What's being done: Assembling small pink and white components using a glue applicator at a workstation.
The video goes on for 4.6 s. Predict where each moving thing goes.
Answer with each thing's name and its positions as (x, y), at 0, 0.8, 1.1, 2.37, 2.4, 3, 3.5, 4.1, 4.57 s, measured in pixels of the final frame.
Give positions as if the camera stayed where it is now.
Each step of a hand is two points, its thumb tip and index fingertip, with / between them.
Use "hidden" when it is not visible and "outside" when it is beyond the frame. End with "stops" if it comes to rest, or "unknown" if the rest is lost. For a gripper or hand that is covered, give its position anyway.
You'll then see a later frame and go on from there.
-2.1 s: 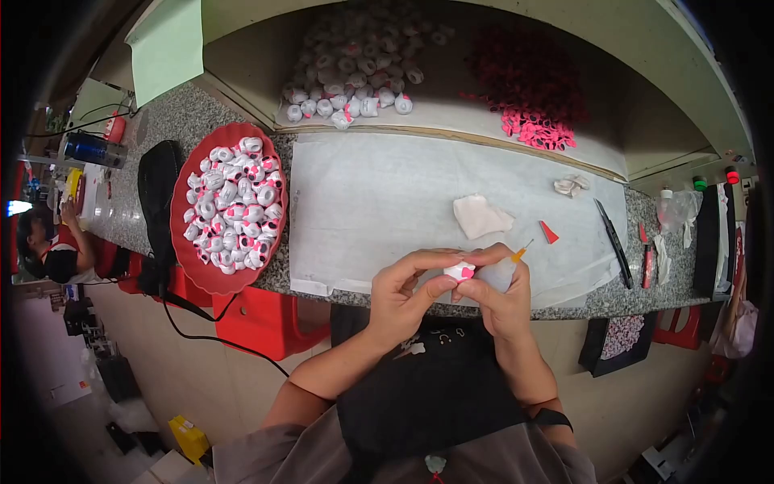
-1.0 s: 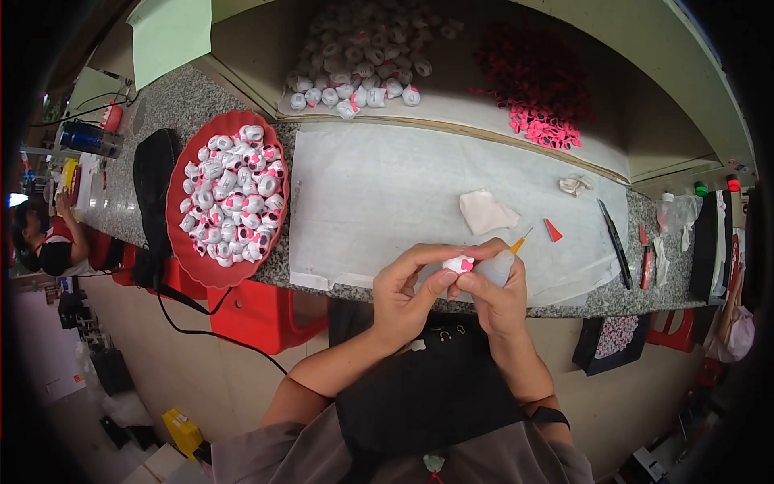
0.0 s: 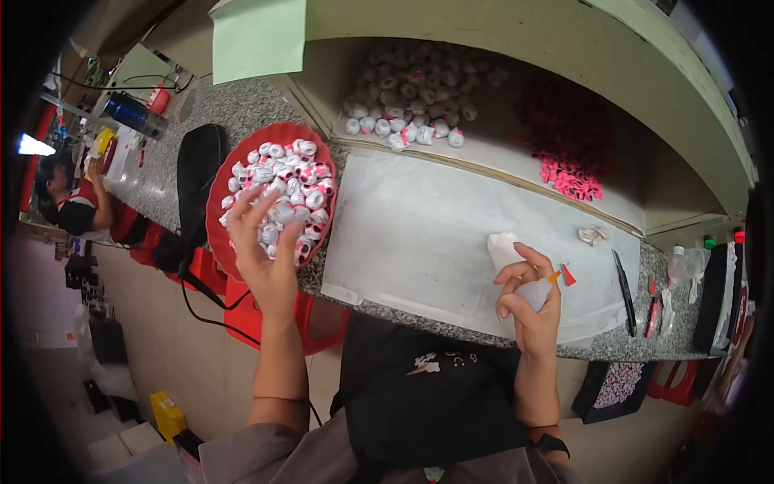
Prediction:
white toy head with pink bow: hidden (485, 247) (468, 281) (468, 286) (468, 286) (470, 292) (410, 239) (438, 258) (484, 292)
glue bottle with orange tip: (535, 292) (581, 299) (566, 332) (514, 353) (514, 354) (510, 353) (561, 250) (531, 184) (537, 283)
left hand: (294, 222)/(279, 199) (483, 264)/(491, 229) (466, 299)/(466, 265) (466, 305)/(468, 272) (466, 305)/(467, 271) (467, 310)/(475, 279) (415, 260)/(405, 228) (439, 280)/(434, 246) (481, 312)/(483, 276)
right hand: (502, 297)/(518, 248) (575, 313)/(585, 293) (550, 341)/(583, 318) (481, 362)/(527, 348) (481, 363)/(527, 349) (478, 361)/(521, 348) (549, 263)/(563, 236) (519, 190)/(521, 177) (507, 282)/(508, 276)

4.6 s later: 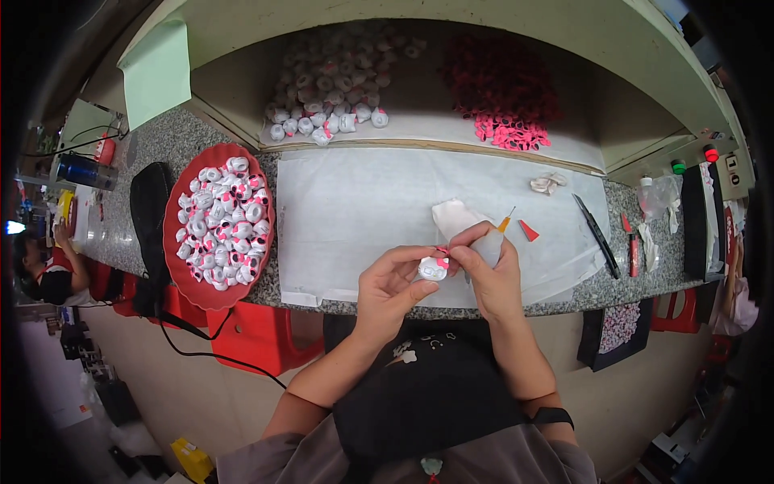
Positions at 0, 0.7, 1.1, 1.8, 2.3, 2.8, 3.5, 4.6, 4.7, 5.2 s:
white toy head with pink bow: (433, 267) (427, 269) (427, 281) (433, 281) (438, 293) (185, 277) hidden hidden hidden hidden
white toy head with pink bow: (380, 117) (380, 117) (380, 117) (380, 117) (380, 117) (380, 117) (400, 113) (402, 271) stops
pink toy sunglasses: (444, 252) (430, 277) (426, 291) (431, 290) (442, 301) hidden hidden hidden hidden hidden
glue bottle with orange tip: (489, 246) (481, 275) (464, 287) (471, 285) (478, 295) (455, 259) (499, 261) (469, 328) stops
left hand: (434, 288)/(428, 252) (429, 288)/(423, 259) (419, 299)/(419, 271) (421, 296)/(425, 267) (429, 310)/(434, 283) (197, 285)/(180, 271) (404, 128)/(410, 113) (407, 292)/(397, 258) stops
right hand: (455, 252)/(456, 246) (444, 278)/(450, 272) (428, 298)/(440, 274) (434, 299)/(440, 272) (442, 306)/(450, 283) (428, 273)/(427, 231) (502, 269)/(506, 233) (437, 347)/(481, 319) stops

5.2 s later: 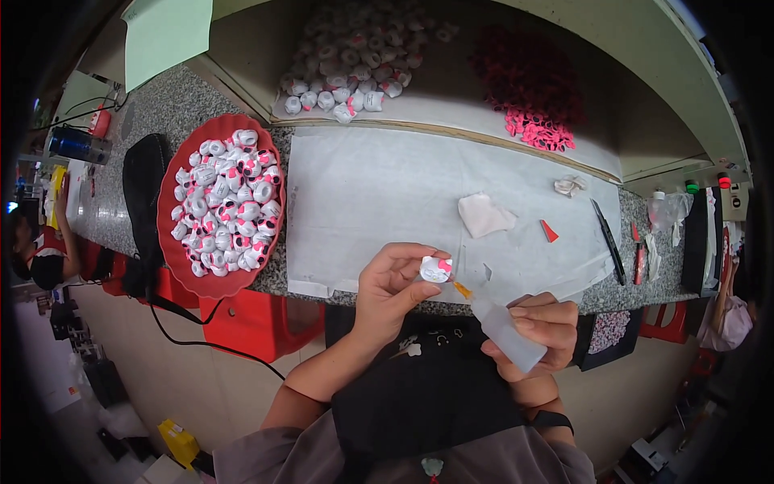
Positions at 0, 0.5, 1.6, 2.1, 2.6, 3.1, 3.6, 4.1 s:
white toy head with pink bow: (435, 269) (436, 268) (359, 232) (375, 234) (434, 251) (459, 260) (456, 269) (457, 283)
pink toy sunglasses: hidden hidden hidden hidden (471, 269) (458, 277) (452, 278) (454, 292)
glue bottle with orange tip: (508, 334) (506, 335) (537, 162) (490, 73) (512, 267) (513, 277) (503, 282) (499, 290)
left hand: (436, 288)/(426, 251) (438, 287)/(429, 251) (370, 250)/(349, 221) (383, 253)/(366, 223) (435, 271)/(425, 236) (450, 276)/(447, 249) (446, 285)/(444, 261) (442, 297)/(449, 273)
right hand: (471, 350)/(519, 326) (469, 348)/(516, 324) (524, 176)/(529, 148) (484, 83)/(479, 68) (474, 272)/(479, 259) (470, 282)/(476, 274) (462, 280)/(474, 266) (455, 298)/(461, 274)

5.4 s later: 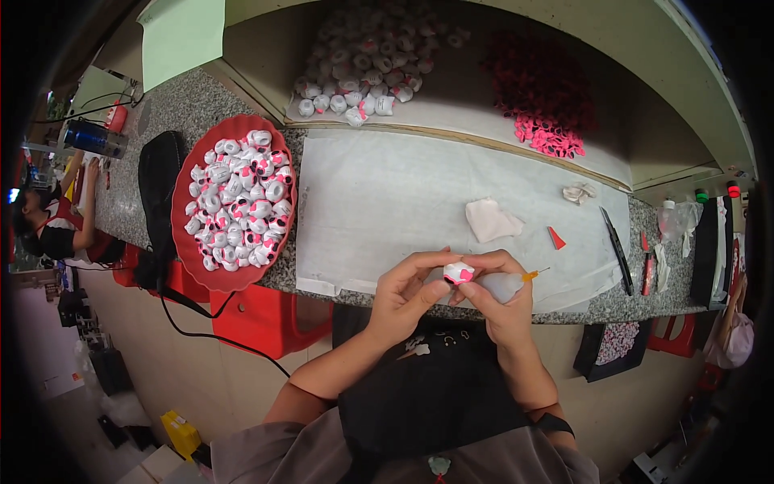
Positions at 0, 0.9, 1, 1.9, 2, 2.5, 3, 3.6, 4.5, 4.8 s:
white toy head with pink bow: (458, 272) (466, 273) (475, 278) hidden hidden hidden hidden hidden hidden hidden
pink toy sunglasses: (453, 282) (472, 287) (474, 288) hidden hidden hidden hidden hidden hidden hidden
glue bottle with orange tip: (501, 286) (504, 285) (517, 290) (561, 278) (576, 284) (563, 272) (549, 281) (565, 296) (567, 301) (585, 305)
crumpled tissue wad: (578, 194) (578, 194) (578, 194) (578, 194) (578, 194) (575, 209) (575, 225) (583, 222) (593, 233) (613, 242)
left hand: (446, 288)/(451, 262) (457, 289)/(459, 262) (464, 296)/(470, 271) (500, 204)/(507, 191) (552, 190)/(552, 181) (565, 219)/(564, 223) (564, 238)/(562, 242) (575, 229)/(576, 235) (585, 249)/(582, 259) (606, 256)/(606, 261)
right hand: (462, 287)/(465, 263) (467, 289)/(473, 265) (476, 294)/(487, 269) (563, 274)/(563, 257) (581, 276)/(583, 254) (570, 257)/(569, 241) (557, 259)/(551, 256) (578, 272)/(568, 272) (578, 274)/(571, 268) (602, 277)/(594, 274)

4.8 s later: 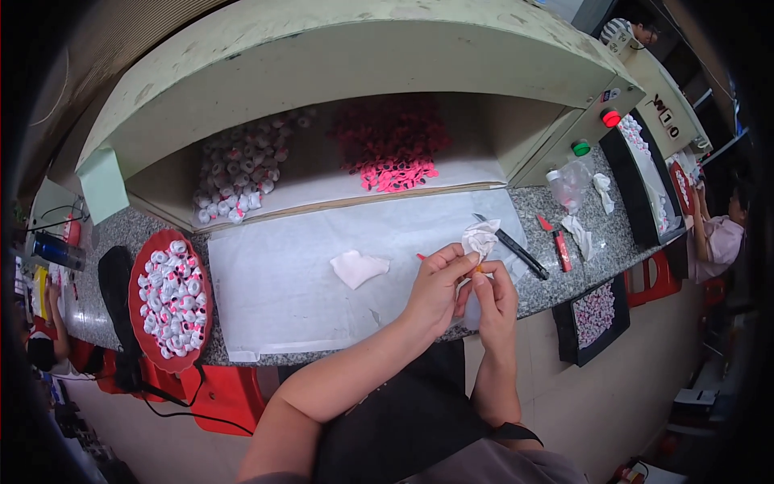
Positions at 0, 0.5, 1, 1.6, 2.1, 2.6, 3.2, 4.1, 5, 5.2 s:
glue bottle with orange tip: (473, 307) (483, 315) (445, 290) (411, 327) (414, 351) (414, 361) (413, 359) (403, 356) (402, 354) (398, 359)
crumpled tissue wad: (480, 238) (470, 194) (456, 238) stops
black craft knife: (518, 250) (518, 250) (518, 250) (479, 287) (496, 315) (490, 327) (482, 325) (469, 320) (467, 322) (461, 328)
left hand: (472, 255)/(477, 260) (469, 202)/(464, 214) (450, 305)/(452, 263) (424, 298)/(437, 303) (434, 320)/(444, 326) (435, 327)/(444, 335) (432, 322)/(444, 334) (421, 318)/(426, 330) stops
right hand: (480, 275)/(472, 275) (489, 288)/(481, 292) (474, 270)/(477, 252) (495, 306)/(486, 279) (490, 319)/(474, 296) (487, 329)/(468, 308) (479, 329)/(459, 312) (473, 325)/(448, 307) (471, 323)/(449, 304) (467, 327)/(444, 309)

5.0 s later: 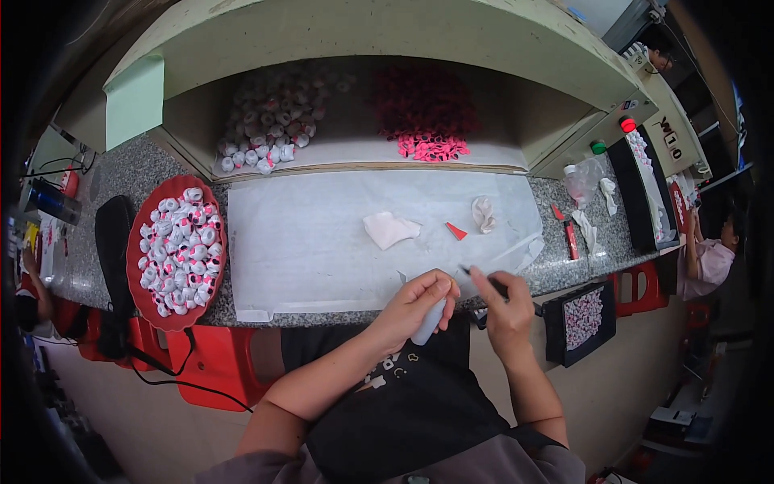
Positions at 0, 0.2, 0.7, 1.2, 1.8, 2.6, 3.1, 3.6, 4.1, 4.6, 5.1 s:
glue bottle with orange tip: (429, 319) (425, 324) (427, 320) (419, 306) (401, 303) (375, 298) (387, 301) (391, 311) (386, 318) (393, 310) (397, 305)
crumpled tissue wad: (484, 214) (484, 214) (484, 214) (484, 214) (446, 265) (450, 230) (470, 206) stops
black craft knife: (498, 288) (493, 293) (495, 282) (532, 219) (533, 222) (533, 222) (533, 222) (499, 243) (462, 265) (455, 266) (429, 256)
left hand: (446, 282)/(455, 298) (447, 284)/(451, 299) (443, 280)/(450, 297) (433, 264)/(444, 284) (422, 275)/(426, 282) (382, 263)/(398, 278) (400, 271)/(408, 285) (409, 273)/(411, 278) (400, 272)/(411, 281) (407, 268)/(418, 279) (411, 262)/(416, 269)
right hand: (493, 295)/(478, 272) (489, 299)/(473, 277) (491, 293)/(476, 270) (525, 216)/(520, 192) (434, 272)/(433, 264) (466, 239)/(465, 221) (488, 216)/(494, 191) (506, 252)/(495, 230) (456, 270)/(439, 252) (452, 275)/(433, 255) (454, 266)/(437, 248)

